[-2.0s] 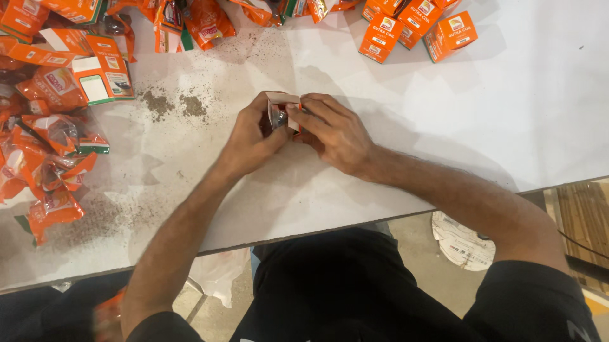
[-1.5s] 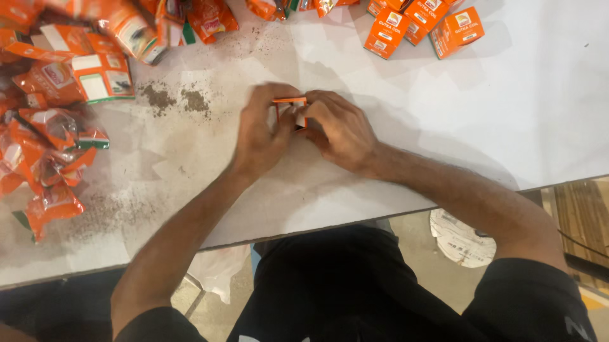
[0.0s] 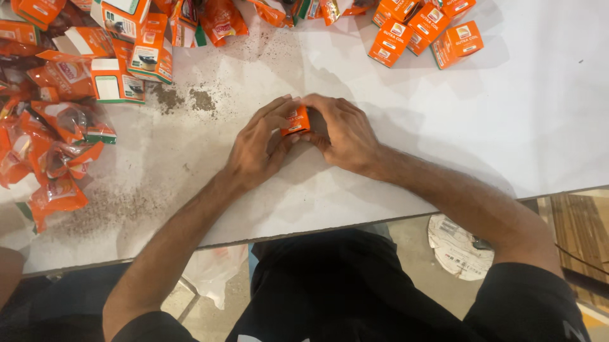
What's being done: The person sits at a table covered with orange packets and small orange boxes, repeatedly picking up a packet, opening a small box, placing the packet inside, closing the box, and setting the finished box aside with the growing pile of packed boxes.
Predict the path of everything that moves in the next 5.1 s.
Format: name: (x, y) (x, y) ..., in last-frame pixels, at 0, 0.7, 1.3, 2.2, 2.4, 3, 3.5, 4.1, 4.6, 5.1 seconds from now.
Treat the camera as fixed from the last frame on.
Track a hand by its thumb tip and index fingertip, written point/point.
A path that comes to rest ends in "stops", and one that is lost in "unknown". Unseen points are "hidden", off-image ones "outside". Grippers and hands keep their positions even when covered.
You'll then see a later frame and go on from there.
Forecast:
small orange box: (295, 121) (294, 116) (297, 119) (425, 49) stops
small orange box: hidden hidden hidden (147, 55) (152, 80) (303, 108) (306, 113) (305, 123) (302, 119) (301, 119)
orange plastic packet: hidden hidden hidden hidden hidden (232, 15) (265, 115) (307, 128) (302, 120) (301, 121)
left hand: (299, 137)/(291, 124) (296, 134)/(291, 120) (297, 139)/(289, 137) (184, 69)/(106, 41) (176, 77)/(112, 47) (235, 31)/outside (276, 130)/(266, 123) (309, 132)/(306, 117) (302, 126)/(275, 91) (303, 129)/(292, 108)
right hand: (304, 137)/(303, 101) (304, 135)/(307, 119) (305, 135)/(309, 129) (301, 123)/(306, 77) (300, 126)/(303, 85) (302, 130)/(312, 74) (310, 138)/(308, 102) (312, 140)/(310, 112) (308, 140)/(307, 100) (310, 143)/(312, 85)

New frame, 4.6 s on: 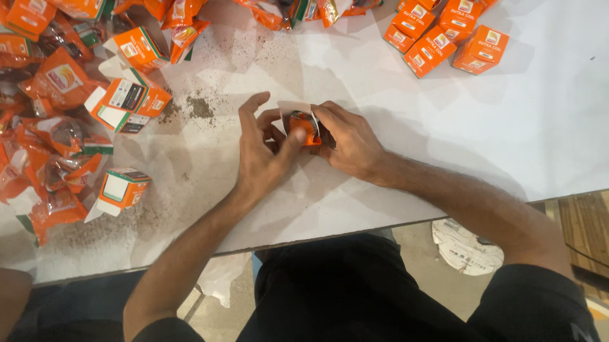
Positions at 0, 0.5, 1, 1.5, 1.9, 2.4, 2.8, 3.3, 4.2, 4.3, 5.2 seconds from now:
small orange box: (303, 127) (299, 130) (290, 131) (299, 142) (297, 140) (387, 54) stops
small orange box: hidden hidden hidden hidden hidden (127, 100) (326, 100) (306, 114) (296, 132) (306, 136) (296, 135)
orange plastic packet: hidden hidden hidden hidden hidden (182, 25) (182, 25) (237, 64) (306, 160) (303, 134) (297, 136)
left hand: (302, 136)/(274, 100) (303, 139)/(292, 117) (284, 133)/(287, 118) (294, 151)/(298, 127) (304, 155)/(297, 141) (157, 118)/(132, 111) (225, 63)/(209, 50) (240, 80)/(212, 33) (285, 161)/(282, 164) (292, 152)/(296, 146) (290, 140)/(280, 127)
right hand: (309, 148)/(307, 108) (312, 152)/(312, 93) (306, 154)/(301, 128) (307, 151)/(314, 131) (306, 148)/(319, 118) (315, 131)/(311, 79) (311, 126)/(325, 80) (306, 139)/(313, 91) (309, 149)/(301, 114) (314, 147)/(303, 120) (306, 157)/(303, 116)

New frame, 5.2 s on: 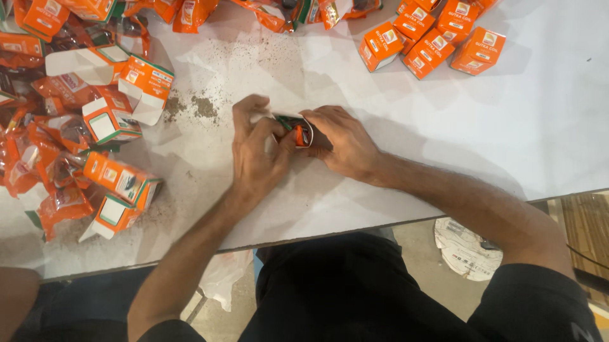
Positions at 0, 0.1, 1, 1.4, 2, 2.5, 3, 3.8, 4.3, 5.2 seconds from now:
small orange box: (295, 131) (294, 127) (291, 138) (296, 140) (345, 69) (362, 44) stops
small orange box: (147, 83) (147, 83) (147, 83) (147, 83) (147, 83) (302, 118) (300, 122) (302, 134) (290, 133) (292, 128)
orange plastic packet: hidden hidden hidden hidden hidden hidden (231, 32) (302, 131) (299, 118) (293, 127)
left hand: (290, 137)/(279, 124) (290, 132)/(284, 117) (287, 130)/(291, 121) (292, 151)/(294, 137) (208, 122)/(171, 94) (292, 114)/(305, 98) (241, 44)/outside (309, 148)/(298, 121) (295, 122)/(273, 89) (296, 116)/(300, 112)
right hand: (306, 154)/(302, 113) (304, 156)/(301, 112) (303, 156)/(306, 141) (301, 152)/(314, 126) (346, 90)/(353, 57) (313, 123)/(298, 100) (301, 150)/(300, 107) (311, 148)/(306, 112) (302, 148)/(303, 112) (301, 146)/(301, 123)

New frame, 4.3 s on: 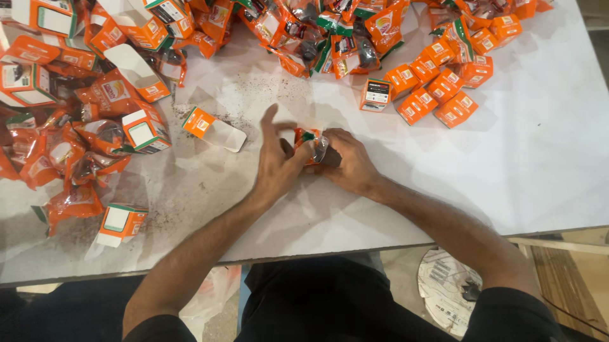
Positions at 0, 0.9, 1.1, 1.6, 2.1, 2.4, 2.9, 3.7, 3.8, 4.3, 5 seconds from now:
small orange box: (310, 148) (310, 146) (317, 147) (316, 149) (312, 158) (377, 93) stops
small orange box: (207, 126) (207, 126) (207, 126) (207, 126) (207, 126) (193, 161) (327, 129) (320, 149) (321, 148) (314, 144) (303, 149)
orange plastic packet: hidden hidden hidden (293, 59) (293, 59) (293, 59) (300, 48) (314, 145) (314, 146) (309, 146) (305, 158)
left hand: (307, 146)/(290, 119) (307, 142)/(310, 140) (308, 151)/(309, 134) (308, 161)/(305, 154) (302, 179)/(302, 167) (210, 173)/(186, 154) (293, 74)/(303, 55) (318, 158)/(298, 166) (316, 159)/(300, 157) (311, 163)/(311, 150) (304, 149)/(296, 139)
right hand: (309, 171)/(314, 140) (308, 169)/(311, 148) (309, 168)/(318, 150) (312, 168)/(327, 148) (321, 168)/(310, 133) (319, 150)/(327, 105) (323, 154)/(329, 122) (313, 177)/(312, 145) (312, 177)/(312, 144) (309, 179)/(314, 140) (309, 177)/(319, 138)

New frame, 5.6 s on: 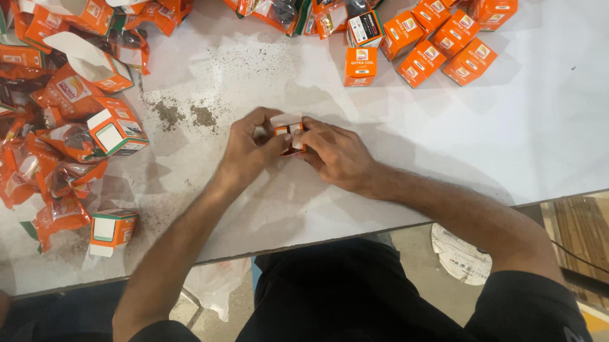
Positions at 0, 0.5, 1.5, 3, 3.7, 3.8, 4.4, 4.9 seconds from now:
small orange box: (289, 136) (291, 139) (402, 70) stops
small orange box: (117, 129) (117, 129) (299, 111) (300, 125) (298, 129) (299, 129) (302, 127) (347, 83)
small orange box: hidden hidden (110, 133) (110, 133) (110, 133) (110, 133) (110, 133) (141, 125)
orange plastic packet: (278, 12) (278, 12) (278, 12) (302, 125) hidden hidden hidden hidden
left hand: (285, 138)/(289, 123) (294, 155)/(290, 139) (270, 125)/(283, 108) (297, 121)/(281, 95) (296, 126)/(293, 123) (291, 127)/(295, 114) (309, 153)/(299, 140) (150, 142)/(138, 123)
right hand: (301, 159)/(299, 139) (303, 157)/(310, 129) (303, 133)/(315, 78) (308, 149)/(311, 102) (305, 146)/(304, 122) (306, 146)/(309, 130) (311, 143)/(315, 110) (298, 133)/(299, 85)

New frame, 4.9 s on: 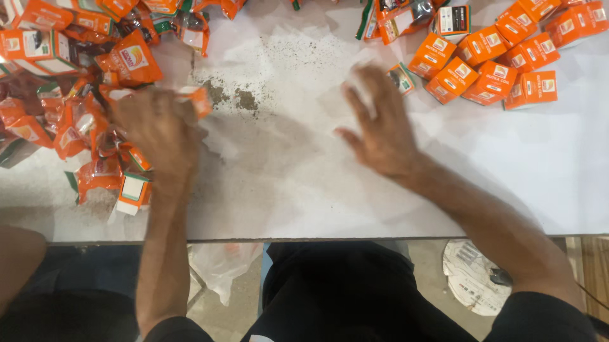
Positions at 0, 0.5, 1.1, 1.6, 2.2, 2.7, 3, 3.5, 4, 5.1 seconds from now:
small orange box: (190, 101) (333, 123) (341, 133) (333, 133) (329, 131) (330, 139) (332, 135) (333, 137) (365, 102) (470, 85)
small orange box: hidden hidden hidden (245, 126) (245, 126) (245, 126) (245, 126) (245, 126) hidden (382, 113)
orange plastic packet: (193, 33) (198, 24) (337, 127) (336, 138) (327, 134) hidden hidden hidden hidden hidden
left hand: (194, 118)/(187, 98) (213, 40)/(190, 9) (340, 148)/(342, 130) (333, 143)/(336, 125) (310, 134)/(326, 125) (327, 153)/(330, 128) (324, 150)/(325, 139) (326, 163)/(328, 149) (260, 142)/(238, 111) unknown
right hand: (336, 130)/(348, 82) (330, 146)/(338, 106) (339, 155)/(338, 120) (329, 160)/(340, 120) (330, 156)/(333, 133) (335, 156)/(344, 133) (332, 155)/(346, 127) (334, 156)/(341, 115) (361, 117)/(372, 77) (357, 147)/(362, 108)

